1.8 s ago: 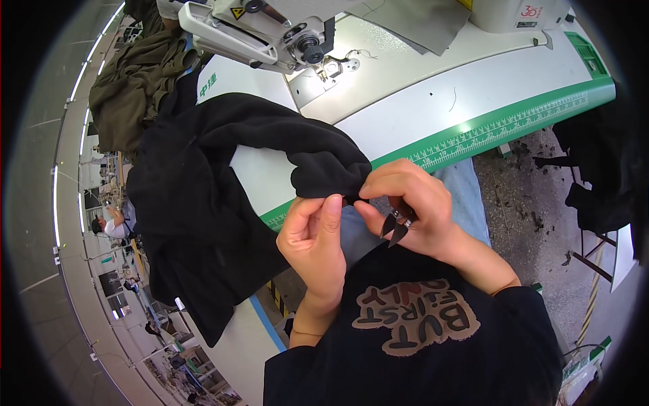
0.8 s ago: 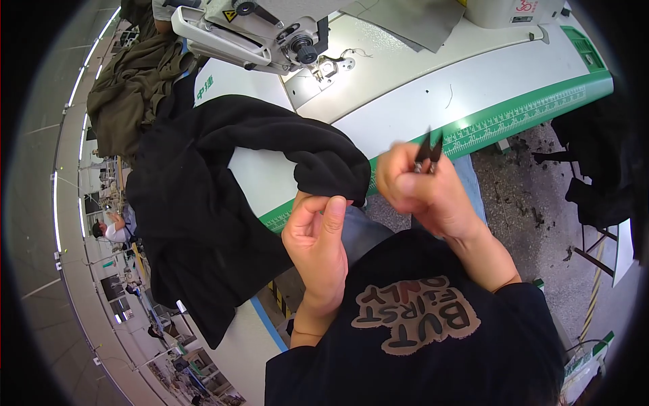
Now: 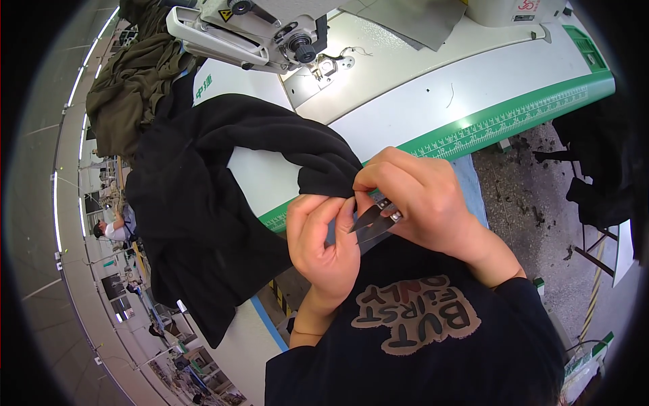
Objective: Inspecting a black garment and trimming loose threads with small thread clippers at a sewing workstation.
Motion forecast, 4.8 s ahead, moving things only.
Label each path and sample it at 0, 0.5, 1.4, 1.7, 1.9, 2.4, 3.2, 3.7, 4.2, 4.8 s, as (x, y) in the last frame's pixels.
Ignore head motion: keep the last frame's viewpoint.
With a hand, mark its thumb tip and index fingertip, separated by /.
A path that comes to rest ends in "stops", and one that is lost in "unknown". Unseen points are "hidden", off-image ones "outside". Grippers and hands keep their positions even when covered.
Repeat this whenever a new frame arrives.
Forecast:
small black thread clippers: (383, 214) (418, 191) (389, 189) (375, 192) (372, 192) (380, 190) (425, 170) (386, 218) (396, 179) (401, 145)
left hand: (346, 198)/(340, 201) (346, 203)/(338, 203) (341, 202)/(340, 199) (342, 204)/(339, 201) (342, 204)/(338, 200) (344, 204)/(344, 194) (326, 202)/(334, 194) (309, 200)/(305, 200) (309, 203)/(300, 195) (261, 178)/(287, 175)
right hand: (367, 189)/(371, 190) (371, 202)/(383, 189) (371, 202)/(378, 178) (362, 204)/(369, 181) (363, 200)/(368, 183) (364, 200)/(369, 182) (388, 189)/(397, 169) (372, 192)/(370, 185) (380, 162)/(369, 150) (363, 171)/(363, 166)

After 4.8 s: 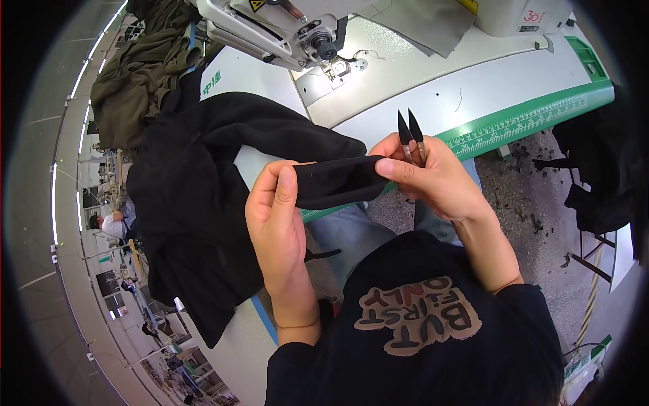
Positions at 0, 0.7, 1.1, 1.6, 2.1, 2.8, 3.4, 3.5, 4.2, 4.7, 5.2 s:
black long-sleeved garment: (208, 172) (206, 172) (208, 170) (208, 170) (206, 173) (221, 159) (226, 158) (226, 158) stops
small black thread clippers: (413, 144) (400, 151) (393, 161) (406, 191) (395, 240) (426, 196) (418, 220) (424, 206) (408, 207) (404, 205) (403, 209)
left hand: (277, 169)/(302, 168) (266, 176)/(294, 174) (325, 190)/(320, 176) (304, 180)/(297, 177) (328, 200)/(329, 197) (351, 199)/(348, 199) (354, 197)/(358, 177) (353, 196)/(356, 177) (359, 201)/(356, 185) (356, 201)/(354, 187) (362, 202)/(359, 190)
right hand: (377, 167)/(376, 163) (378, 158)/(369, 172) (370, 176)/(361, 180) (363, 200)/(366, 184) (358, 215)/(362, 206) (372, 212)/(375, 185) (384, 199)/(382, 181) (386, 202)/(384, 180) (393, 209)/(382, 216) (390, 209)/(381, 213) (386, 211)/(383, 201)

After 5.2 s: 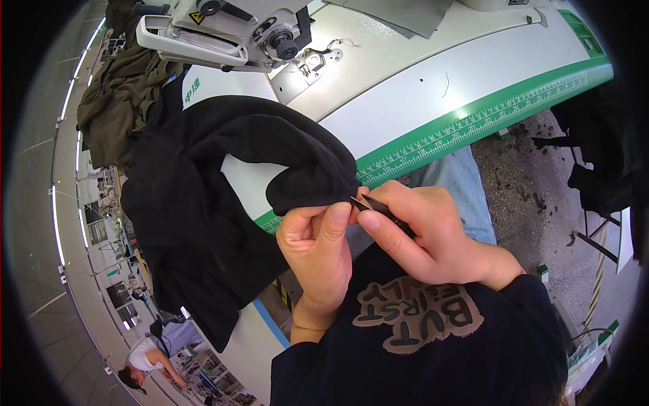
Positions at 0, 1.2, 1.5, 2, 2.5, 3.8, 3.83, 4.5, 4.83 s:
small black thread clippers: (386, 214) (387, 211) (386, 202) (383, 193) (419, 156) (405, 140) (403, 148) (395, 172) (391, 183)
left hand: (341, 211)/(337, 199) (335, 205)/(336, 198) (344, 203)/(341, 190) (343, 199)/(342, 186) (329, 198)/(334, 188) (324, 171)/(330, 173) (325, 172)/(330, 173) unknown
right hand: (367, 218)/(365, 207) (368, 217)/(361, 198) (369, 206)/(362, 199) (370, 198)/(366, 205) (404, 156)/(394, 165) (383, 160)/(376, 154) (390, 163)/(381, 159) unknown

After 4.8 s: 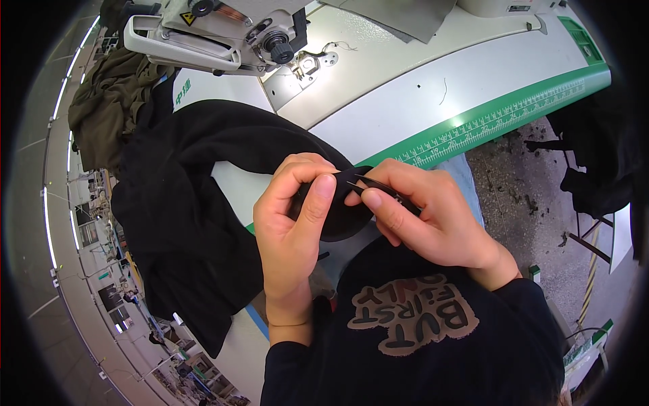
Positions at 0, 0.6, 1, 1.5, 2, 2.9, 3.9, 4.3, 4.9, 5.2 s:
small black thread clippers: (388, 194) (383, 194) (381, 195) (382, 194) (382, 185) (382, 181) (382, 183) (371, 179) (377, 184) (379, 185)
left hand: (330, 180)/(332, 179) (327, 171)/(336, 183) (324, 171)/(332, 183) (331, 172)/(334, 181) (350, 186)/(341, 178) (329, 173)/(328, 170) (335, 183)/(330, 178) (337, 187)/(332, 182) stops
right hand: (371, 196)/(360, 202) (366, 195)/(355, 192) (365, 196)/(353, 191) (366, 195)/(358, 192) (363, 190)/(361, 193) (362, 184)/(359, 191) (361, 184)/(361, 200) (362, 183)/(360, 209) (363, 189)/(356, 205) (362, 190)/(358, 205)

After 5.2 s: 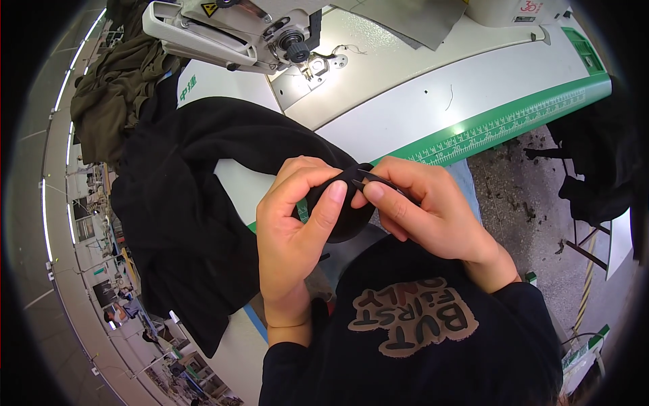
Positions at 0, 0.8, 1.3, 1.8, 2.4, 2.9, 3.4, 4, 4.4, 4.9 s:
black long-sleeved garment: (190, 183) (191, 182) (189, 183) (190, 180) (200, 173) (210, 167) stops
small black thread clippers: (386, 186) (385, 193) (407, 169) (409, 230) (426, 212) (413, 208) (409, 204) (409, 201) (407, 197) (406, 192)
left hand: (344, 187)/(344, 180) (339, 188)/(339, 191) (337, 189)/(332, 183) (328, 226)/(321, 223) (355, 207)/(351, 205) (364, 197)/(361, 197) (363, 195)/(360, 197) (365, 194)/(360, 196) (368, 194)/(363, 194) (368, 192)/(362, 191)
right hand: (370, 190)/(365, 205) (367, 196)/(363, 212) (371, 191)/(376, 178) (385, 201)/(379, 196) (383, 207)/(389, 194) (402, 213)/(388, 216) (396, 211)/(386, 215) (398, 207)/(386, 211) (398, 204)/(382, 209) (403, 194)/(384, 203)

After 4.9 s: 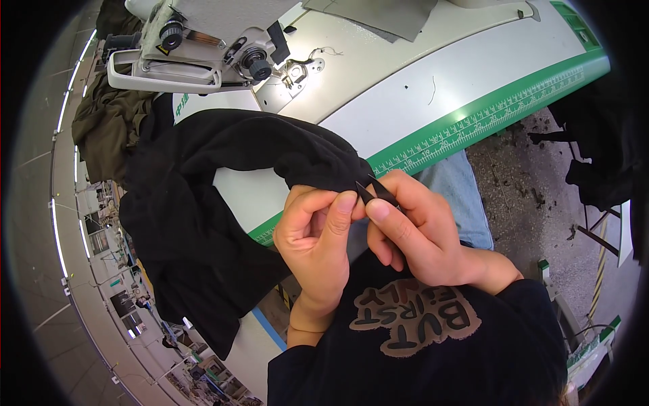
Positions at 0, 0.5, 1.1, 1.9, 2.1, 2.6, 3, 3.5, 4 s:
black long-sleeved garment: (190, 192) (188, 192) (188, 191) (187, 192) (187, 195) (184, 196) (182, 202) (179, 208) (178, 208)
small black thread clippers: (384, 198) (382, 204) (424, 166) (386, 166) (410, 148) (389, 172) (383, 169) (358, 182) (355, 185)
left hand: (348, 200)/(341, 199) (347, 199)/(340, 200) (348, 196)/(339, 197) (351, 191)/(342, 191) (342, 191)/(330, 191) (340, 191)/(330, 190) (325, 199)/(316, 201) (312, 202)/(311, 204) (312, 201)/(311, 204)
right hand: (380, 201)/(363, 211) (372, 210)/(362, 220) (405, 172)/(390, 174) (373, 176)/(376, 167) (377, 169)/(388, 160) (356, 189)/(368, 173) (362, 193)/(363, 187) (385, 178)/(347, 163) (380, 178)/(344, 166)

